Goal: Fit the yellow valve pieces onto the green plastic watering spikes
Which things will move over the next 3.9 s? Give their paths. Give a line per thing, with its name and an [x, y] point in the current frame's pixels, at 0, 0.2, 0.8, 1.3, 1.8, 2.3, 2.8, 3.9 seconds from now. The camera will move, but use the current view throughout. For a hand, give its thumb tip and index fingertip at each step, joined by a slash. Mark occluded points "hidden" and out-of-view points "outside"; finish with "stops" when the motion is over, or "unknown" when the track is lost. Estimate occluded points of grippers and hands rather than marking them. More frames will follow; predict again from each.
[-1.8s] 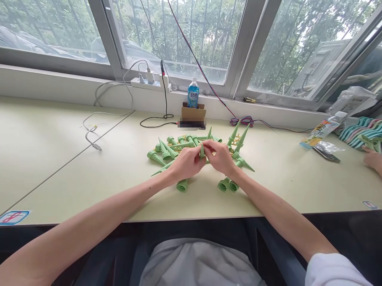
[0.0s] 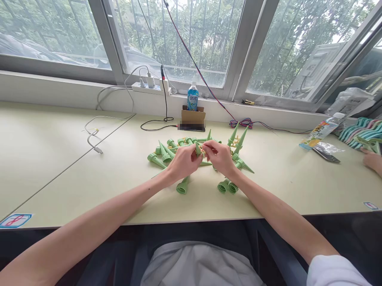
green plastic watering spike: [198, 150] [198, 150] [199, 151] [200, 151] [201, 152] [201, 153] [203, 156] [203, 156]
left hand: [201, 155]/[197, 160] [202, 156]/[196, 160] [202, 157]/[197, 161] [203, 158]/[197, 162] [203, 159]/[197, 162] [202, 159]/[196, 162] [201, 164]/[197, 165] [201, 164]/[197, 165]

